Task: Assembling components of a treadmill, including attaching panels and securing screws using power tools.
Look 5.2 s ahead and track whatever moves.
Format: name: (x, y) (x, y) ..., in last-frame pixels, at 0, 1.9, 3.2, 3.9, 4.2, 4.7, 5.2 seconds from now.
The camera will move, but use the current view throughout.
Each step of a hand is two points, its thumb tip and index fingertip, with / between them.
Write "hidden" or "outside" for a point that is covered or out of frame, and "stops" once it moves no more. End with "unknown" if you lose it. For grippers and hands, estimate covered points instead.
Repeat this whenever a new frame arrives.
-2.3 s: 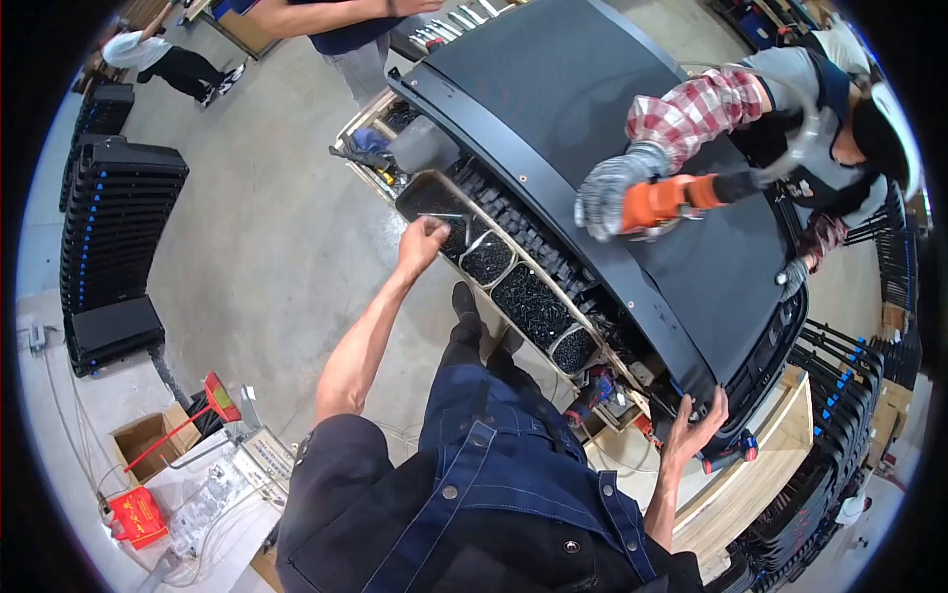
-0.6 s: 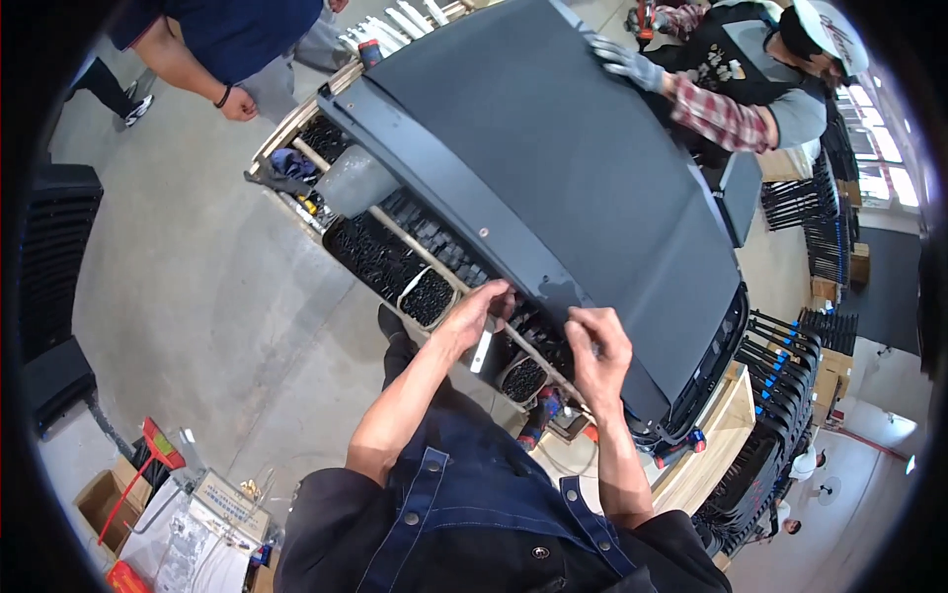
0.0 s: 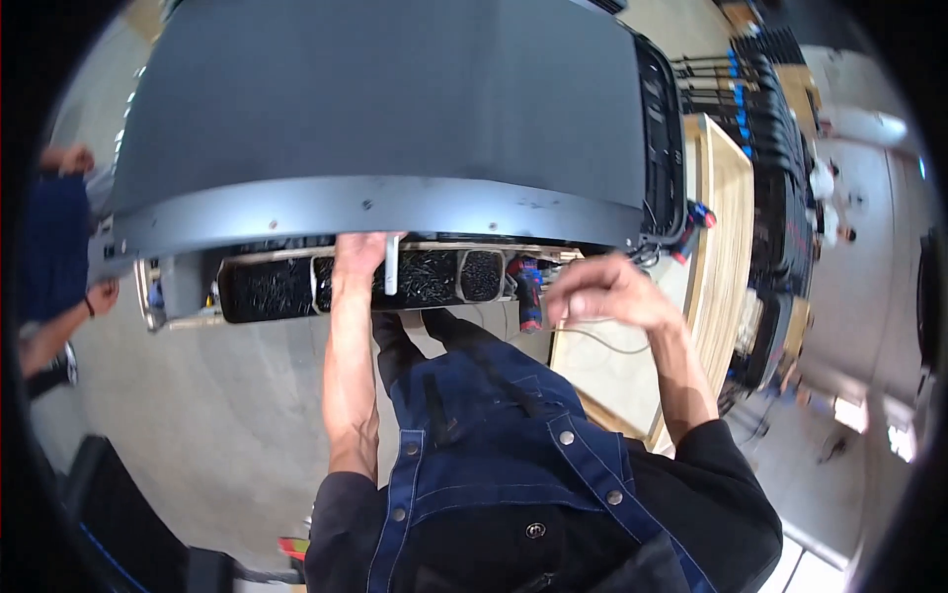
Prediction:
L-shaped metal socket wrench: (391, 264) (250, 380) (392, 288) (389, 277) (379, 268) (369, 271) (387, 274)
black pneumatic screwdriver: hidden hidden (488, 166) (448, 156) (386, 197) (404, 192) (399, 187)
left hand: (356, 194)/(374, 191) (223, 296)/(168, 294) (380, 211)/(395, 213) (397, 203)/(403, 202) (395, 211)/(397, 205) (389, 203)/(383, 206) (398, 207)/(395, 196)
right hand: (572, 307)/(546, 293) (569, 285)/(562, 275) (468, 145)/(498, 96) (412, 133)/(463, 76) (361, 236)/(380, 153) (372, 216)/(409, 144) (370, 209)/(407, 134)

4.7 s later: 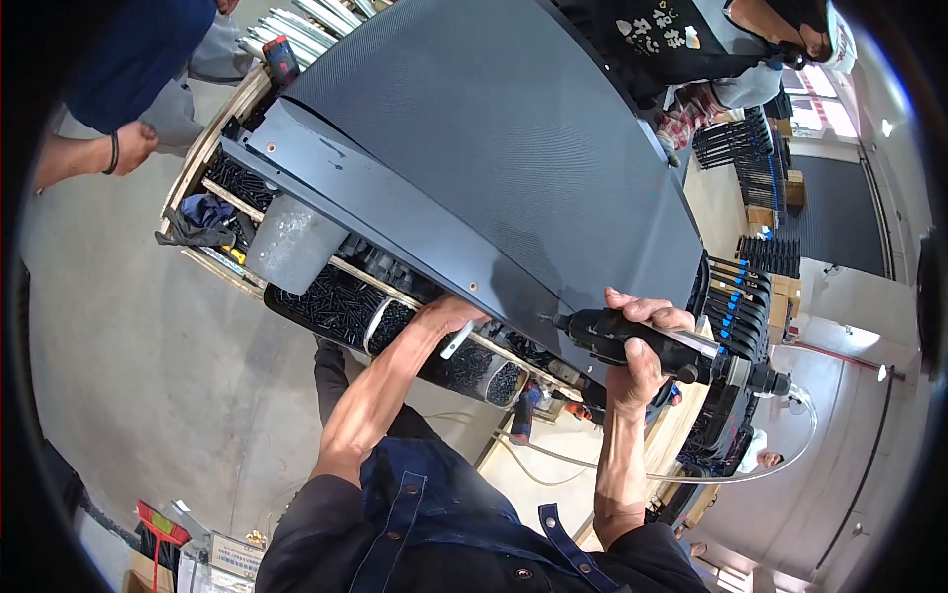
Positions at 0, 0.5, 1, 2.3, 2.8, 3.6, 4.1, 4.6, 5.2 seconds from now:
L-shaped metal socket wrench: (456, 339) (467, 348) (481, 350) (460, 341) (449, 325) (467, 322) (470, 328) (433, 372) (357, 393)
black pneumatic screwdriver: (652, 347) (653, 345) (648, 351) (641, 355) (652, 347) (648, 354) (661, 369) (674, 354) (638, 404)
left hand: (509, 296)/(500, 294) (509, 302)/(508, 290) (510, 294)/(516, 283) (502, 286)/(505, 272) (364, 428)/(374, 411) (498, 278)/(510, 260) (491, 281)/(506, 260) (449, 324)/(454, 323) (335, 317)/(351, 303)
right hand: (626, 349)/(660, 317) (628, 345)/(665, 313) (635, 356)/(671, 319) (649, 367)/(694, 356) (653, 358)/(719, 338) (628, 368)/(679, 334) (634, 389)/(703, 353) (689, 369)/(727, 332) (638, 409)/(662, 368)

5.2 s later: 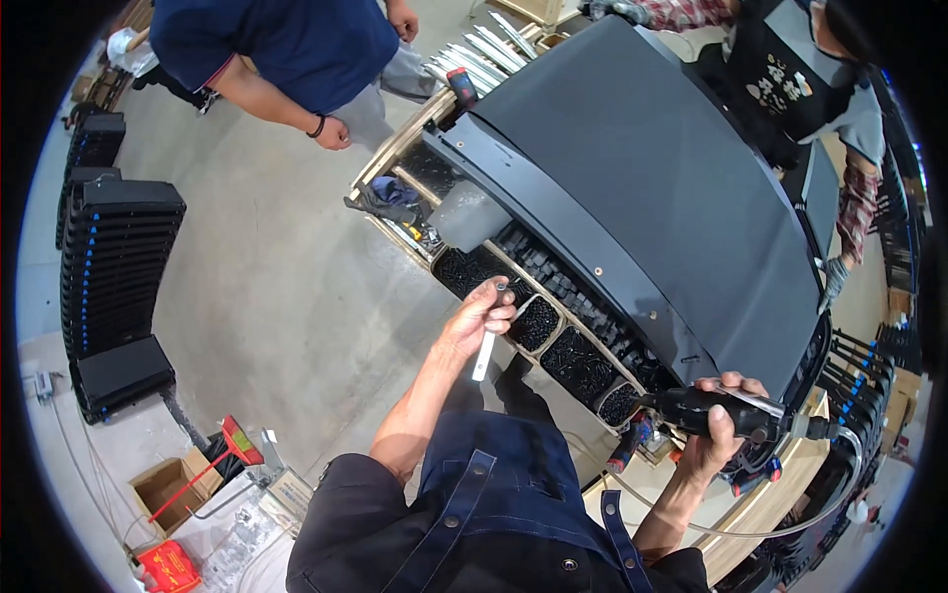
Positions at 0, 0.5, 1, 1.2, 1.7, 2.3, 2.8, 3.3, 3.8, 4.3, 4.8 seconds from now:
L-shaped metal socket wrench: (486, 347) (498, 291) (476, 285) stops
black pneumatic screwdriver: (721, 414) (684, 466) (672, 559) (696, 567) (712, 489) (677, 463) (707, 478) (707, 478) (677, 464) (740, 537) (757, 482)
left hand: (487, 285)/(503, 279) (504, 299)/(500, 286) (599, 352)/(605, 343) (679, 365)/(686, 347) (682, 345)/(690, 336) (649, 369)/(643, 362) (671, 453)/(665, 446) (616, 444)/(617, 436) (583, 457)/(575, 450) (719, 485)/(713, 481) (710, 451)/(707, 446)
right hand: (717, 411)/(748, 378) (666, 458)/(693, 440) (681, 547)/(681, 551) (703, 556)/(701, 561) (707, 479)/(710, 484) (674, 464)/(672, 467) (678, 462)/(678, 453) (707, 502)/(709, 497) (671, 454)/(674, 455) (734, 533)/(745, 532) (778, 508)/(779, 447)

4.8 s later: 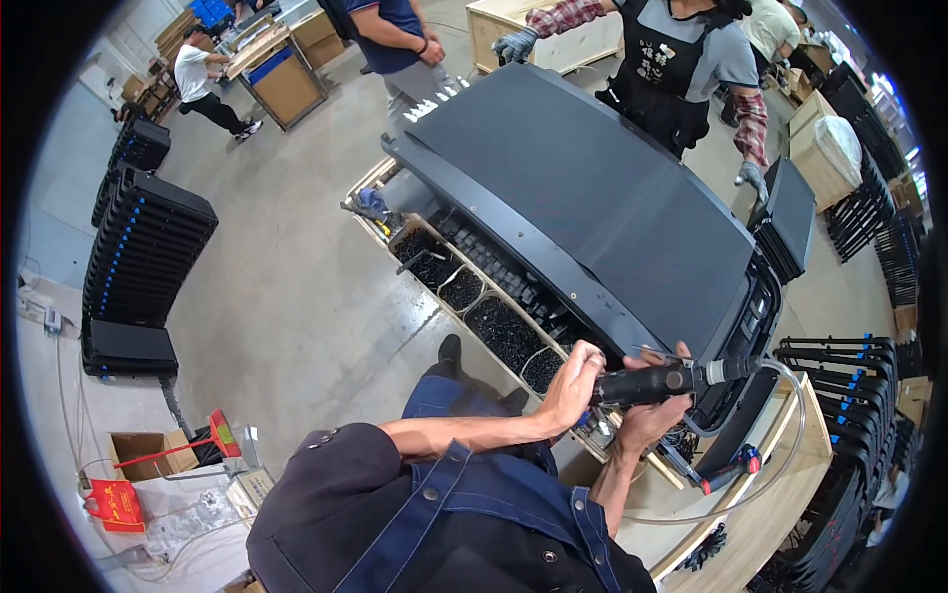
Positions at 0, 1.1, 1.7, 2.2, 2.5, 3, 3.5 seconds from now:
black pneumatic screwdriver: (659, 382) (568, 276) (595, 309) (554, 211) (532, 173) (541, 199) (541, 203)
left hand: (596, 356)/(598, 360) (492, 281)/(511, 292) (501, 280)/(503, 274) (531, 249)/(536, 260) (508, 263)/(523, 285) (482, 224)/(494, 240) (424, 255)/(417, 249)
right hand: (692, 402)/(681, 344) (600, 269)/(634, 260) (612, 287)/(635, 292) (541, 206)/(572, 189) (507, 189)/(519, 166) (516, 209)/(535, 186) (511, 286)/(519, 283)

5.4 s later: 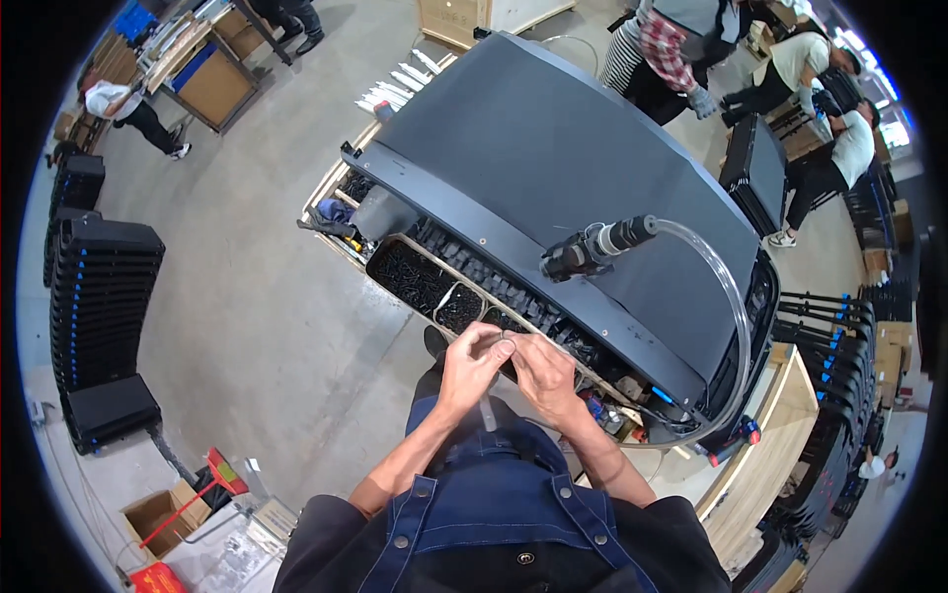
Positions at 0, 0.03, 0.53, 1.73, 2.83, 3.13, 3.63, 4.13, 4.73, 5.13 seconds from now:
L-shaped metal socket wrench: (486, 411) (485, 408) (519, 333) (525, 333) (526, 320) (521, 319) (519, 319) (515, 322) (516, 321) (479, 309)
black pneumatic screwdriver: (588, 251) (588, 251) (599, 235) (610, 248) (592, 246) (587, 243) (585, 246) (581, 249) (582, 249) (596, 247)
left hand: (503, 335)/(501, 335) (506, 333)/(503, 338) (545, 281)/(541, 287) (542, 268)/(557, 281) (548, 278)/(547, 278) (549, 280)/(546, 276) (551, 281)/(549, 277) (552, 282)/(554, 278) (551, 282)/(551, 279) (542, 268)/(550, 273)
right hand: (515, 348)/(517, 337) (519, 348)/(521, 337) (552, 264)/(580, 200) (550, 257)/(577, 219) (556, 263)/(578, 231) (552, 255)/(581, 228) (554, 264)/(585, 237) (553, 266)/(583, 239) (555, 271)/(581, 232) (562, 254)/(594, 211)

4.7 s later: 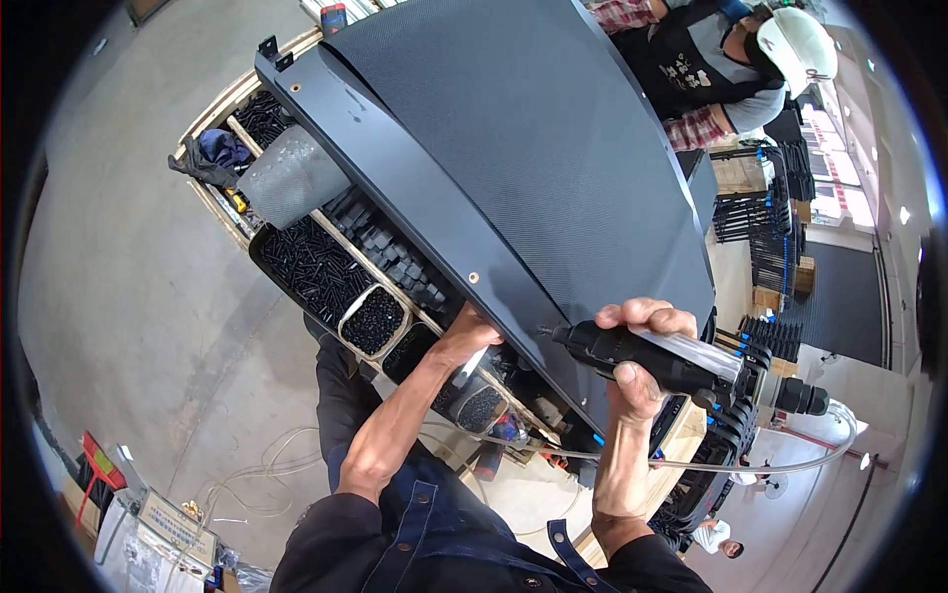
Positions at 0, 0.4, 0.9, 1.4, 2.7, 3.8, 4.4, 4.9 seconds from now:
L-shaped metal socket wrench: (468, 368) (410, 335) (352, 301) (325, 273) stops
black pneumatic screwdriver: (667, 363) (668, 352) (648, 357) (634, 498) (575, 470) stops
orange pneumatic screwdriver: hidden hidden hidden hidden (557, 453) (576, 525) (588, 540) (593, 573)
left hand: (515, 317)/(514, 313) (499, 290)/(504, 295) (344, 303)/(341, 300) (433, 326)/(433, 311) (452, 241)/(444, 246) (422, 369)/(417, 339) (402, 336)/(402, 327) (419, 347)/(420, 353)
right hand: (616, 379)/(657, 327) (625, 353)/(664, 289) (606, 314)/(655, 301) (631, 485)/(631, 479) (565, 487)/(559, 486) (576, 526)/(570, 519) (599, 542)/(585, 523) (610, 571)/(594, 553)

